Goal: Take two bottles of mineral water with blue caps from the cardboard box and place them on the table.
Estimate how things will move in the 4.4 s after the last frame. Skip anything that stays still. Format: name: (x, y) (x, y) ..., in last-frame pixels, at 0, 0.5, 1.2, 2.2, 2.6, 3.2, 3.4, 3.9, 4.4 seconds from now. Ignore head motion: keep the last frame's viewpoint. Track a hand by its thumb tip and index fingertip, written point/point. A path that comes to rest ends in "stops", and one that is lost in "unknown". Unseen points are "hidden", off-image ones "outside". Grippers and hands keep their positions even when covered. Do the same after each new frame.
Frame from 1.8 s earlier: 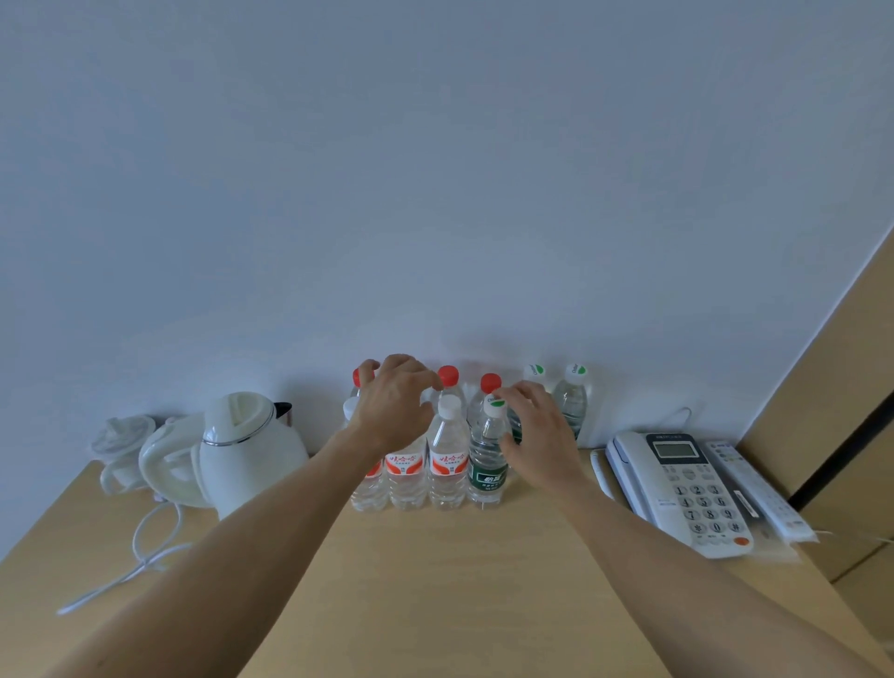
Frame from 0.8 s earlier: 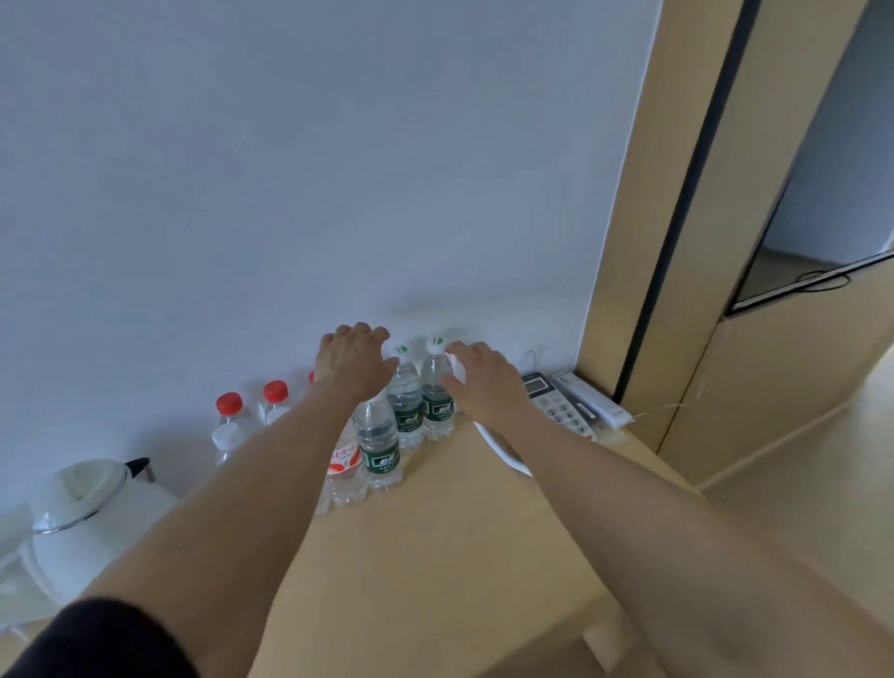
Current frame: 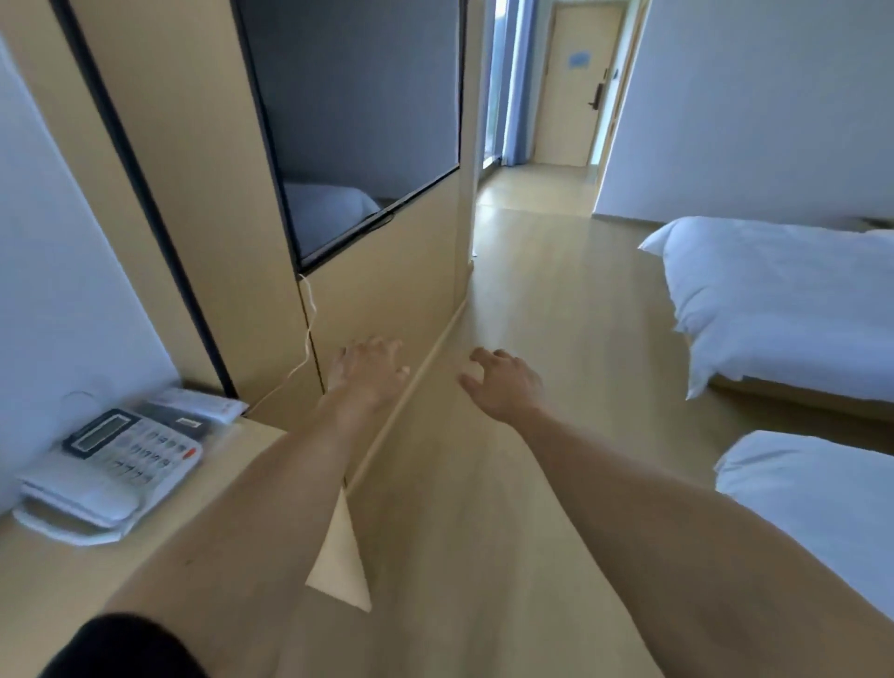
left hand: (408, 365)/(400, 343) (545, 362)/(541, 347) (554, 294)/(554, 286) (601, 236)/(596, 233) (596, 215)/(592, 214) (592, 195)/(589, 194) (593, 189)/(590, 188) (595, 174)/(593, 175) (593, 164)/(592, 162)
right hand: (457, 373)/(469, 356) (593, 379)/(608, 373) (588, 301)/(602, 302) (632, 241)/(639, 243) (622, 218)/(630, 221) (612, 196)/(619, 199) (611, 192)/(617, 195) (610, 178)/(615, 181) (610, 166)/(615, 168)

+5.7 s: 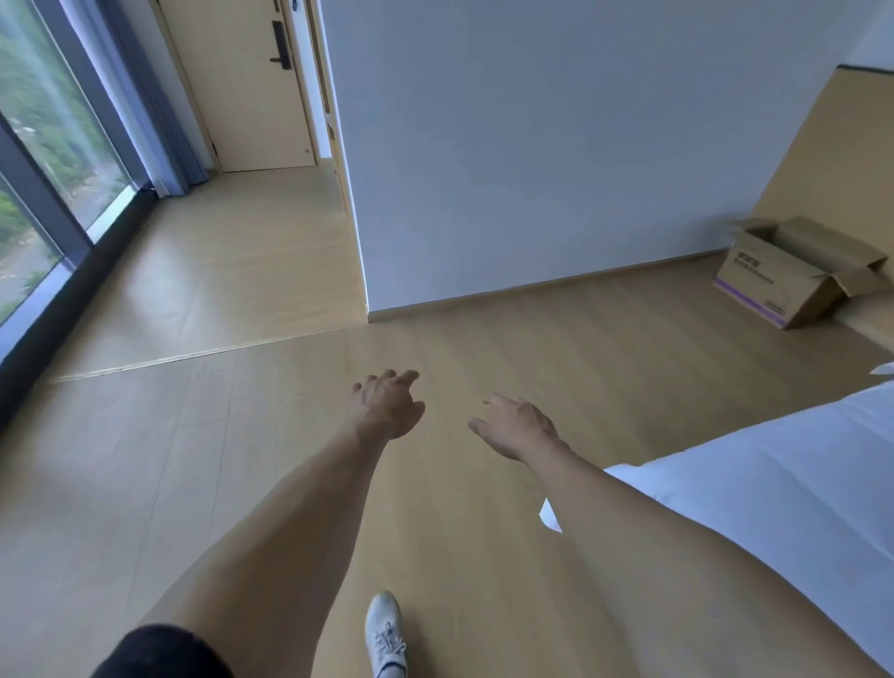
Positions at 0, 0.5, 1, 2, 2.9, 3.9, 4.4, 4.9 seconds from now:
left hand: (420, 399)/(414, 371) (476, 280)/(480, 265) (533, 248)/(538, 238) (666, 195)/(671, 190) (732, 178)/(737, 176) (799, 165)/(805, 164) (811, 165)/(814, 166) (823, 179)/(823, 182)
right hand: (470, 419)/(487, 399) (511, 303)/(530, 301) (558, 265)/(575, 267) (676, 204)/(696, 202) (741, 186)/(759, 190) (814, 169)/(826, 175) (826, 171)/(837, 177) (838, 185)/(845, 192)

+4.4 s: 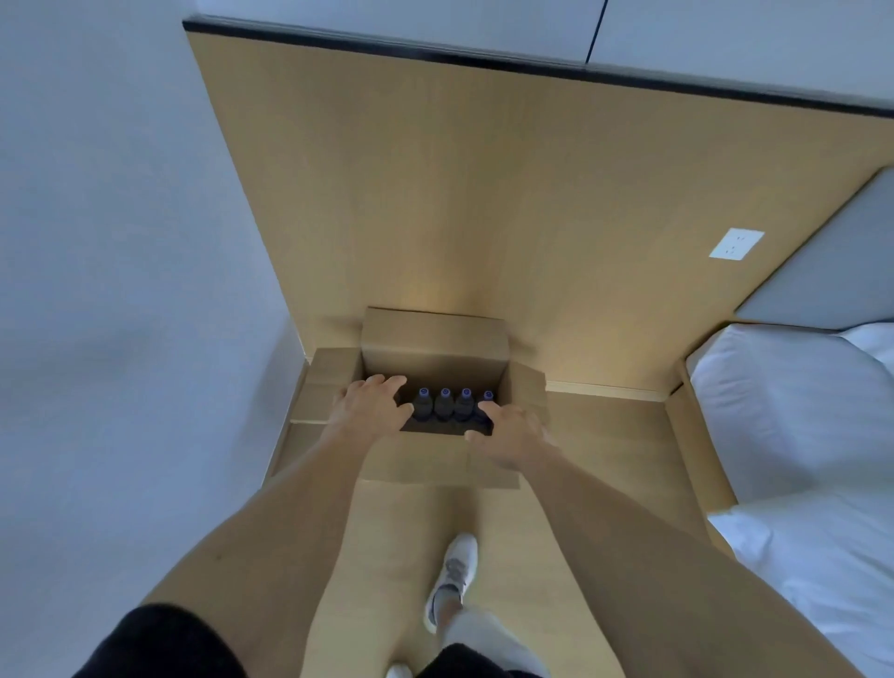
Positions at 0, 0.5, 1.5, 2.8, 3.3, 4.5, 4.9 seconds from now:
blue-capped Ganten water bottle: (423, 405) (423, 405) (423, 405) (423, 405) (421, 403) (418, 371) (435, 300)
blue-capped Ganten water bottle: (444, 405) (444, 405) (444, 405) (444, 405) (439, 403) (442, 383) (464, 313)
left hand: (408, 401)/(402, 375) (403, 331)/(399, 321) (412, 396)/(407, 386) (407, 410)/(406, 391) (426, 412)/(416, 396) (425, 365)/(425, 364) (444, 285)/(442, 292)
right hand: (468, 431)/(482, 405) (445, 344)/(454, 335) (440, 402)/(451, 394) (428, 410)/(448, 399) (433, 410)/(445, 394) (443, 373)/(442, 371) (462, 288)/(454, 299)

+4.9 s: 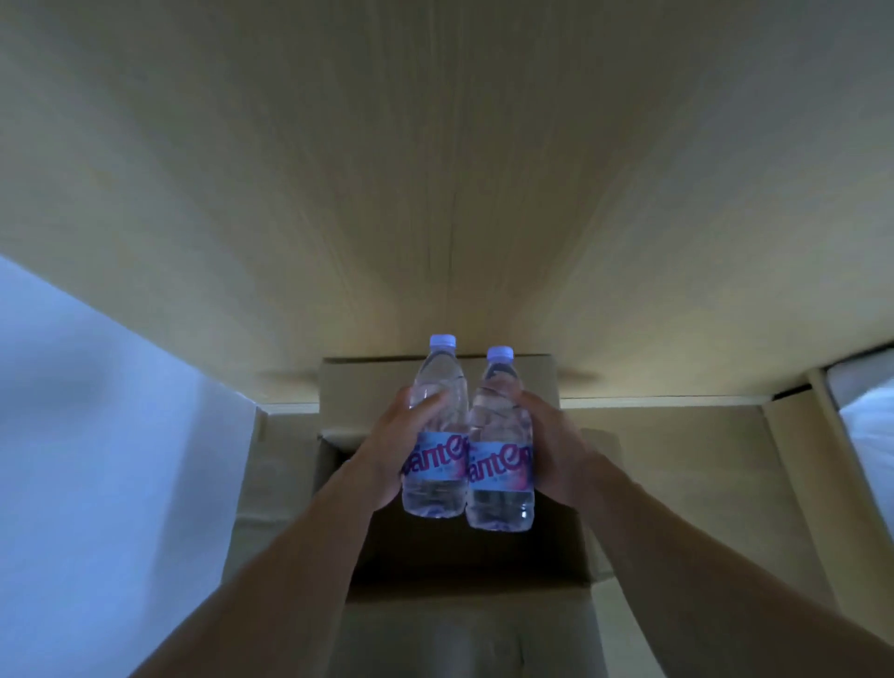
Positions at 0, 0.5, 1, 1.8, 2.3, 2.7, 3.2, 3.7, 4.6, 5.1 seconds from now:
blue-capped Ganten water bottle: (436, 431) (504, 412) (642, 498) hidden hidden hidden hidden hidden hidden hidden
blue-capped Ganten water bottle: (500, 443) (611, 438) (787, 586) hidden hidden hidden hidden hidden hidden hidden
left hand: (453, 396)/(448, 391) (538, 385)/(519, 364) (737, 478)/(674, 436) unknown
right hand: (490, 393)/(475, 405) (594, 382)/(567, 390) (815, 518)/(725, 482) unknown

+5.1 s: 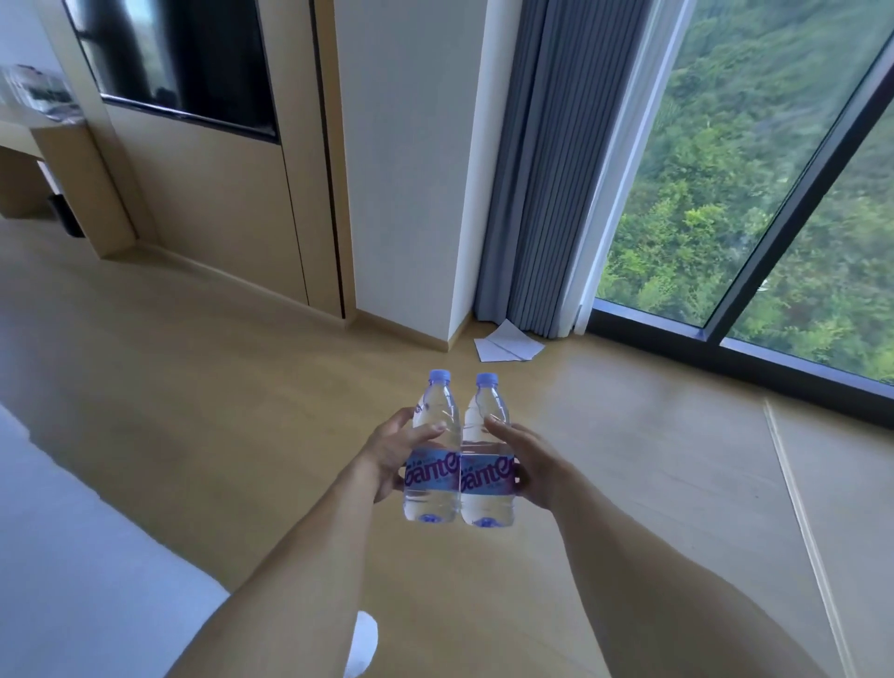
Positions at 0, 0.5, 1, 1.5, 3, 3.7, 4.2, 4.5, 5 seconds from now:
blue-capped Ganten water bottle: (433, 452) (368, 328) (299, 261) (225, 251) (37, 193) outside outside outside outside
blue-capped Ganten water bottle: (487, 454) (408, 328) (333, 254) (257, 248) (68, 187) (4, 171) outside outside outside
left hand: (448, 425)/(439, 415) (378, 306)/(362, 309) (302, 241)/(289, 252) (228, 232)/(216, 247) (36, 179)/(28, 187) outside outside outside outside
right hand: (478, 421)/(480, 433) (400, 304)/(400, 319) (323, 234)/(319, 250) (244, 231)/(244, 247) (53, 176)/(58, 184) outside outside outside outside

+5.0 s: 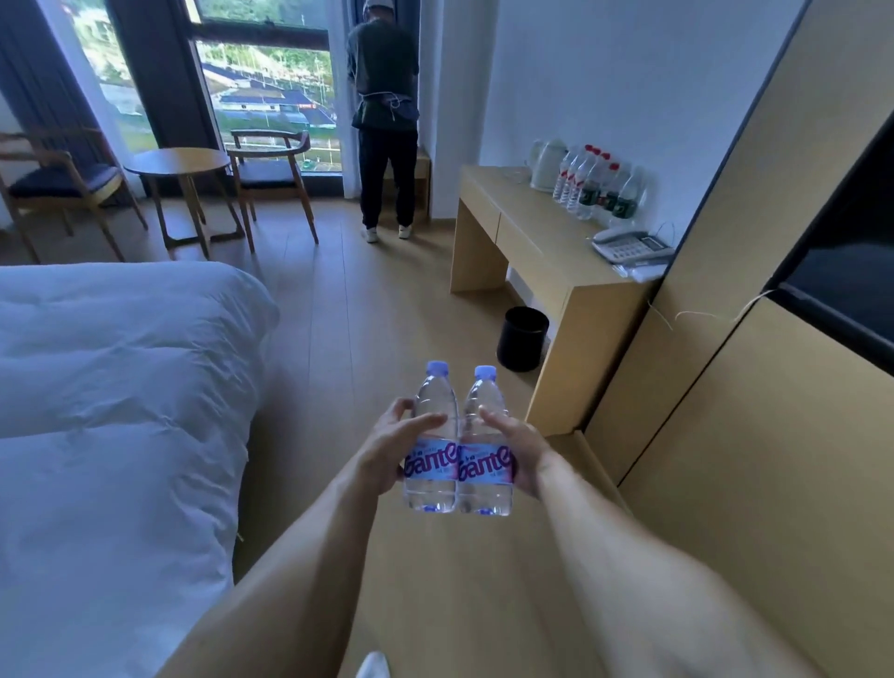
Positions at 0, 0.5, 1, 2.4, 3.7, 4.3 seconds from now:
blue-capped Ganten water bottle: (432, 440) (422, 326) (436, 253) (504, 184) (580, 194) (578, 188)
blue-capped Ganten water bottle: (485, 445) (463, 339) (466, 265) (518, 192) (593, 205) (589, 197)
left hand: (447, 421)/(431, 412) (435, 307)/(427, 310) (447, 237)/(437, 244) (511, 177)/(511, 178) (575, 198)/(590, 189) (592, 179)/(600, 176)
right hand: (475, 411)/(471, 418) (458, 313)/(455, 326) (461, 243)/(456, 258) (520, 174)/(522, 191) (585, 204)/(605, 202) (593, 193)/(605, 188)

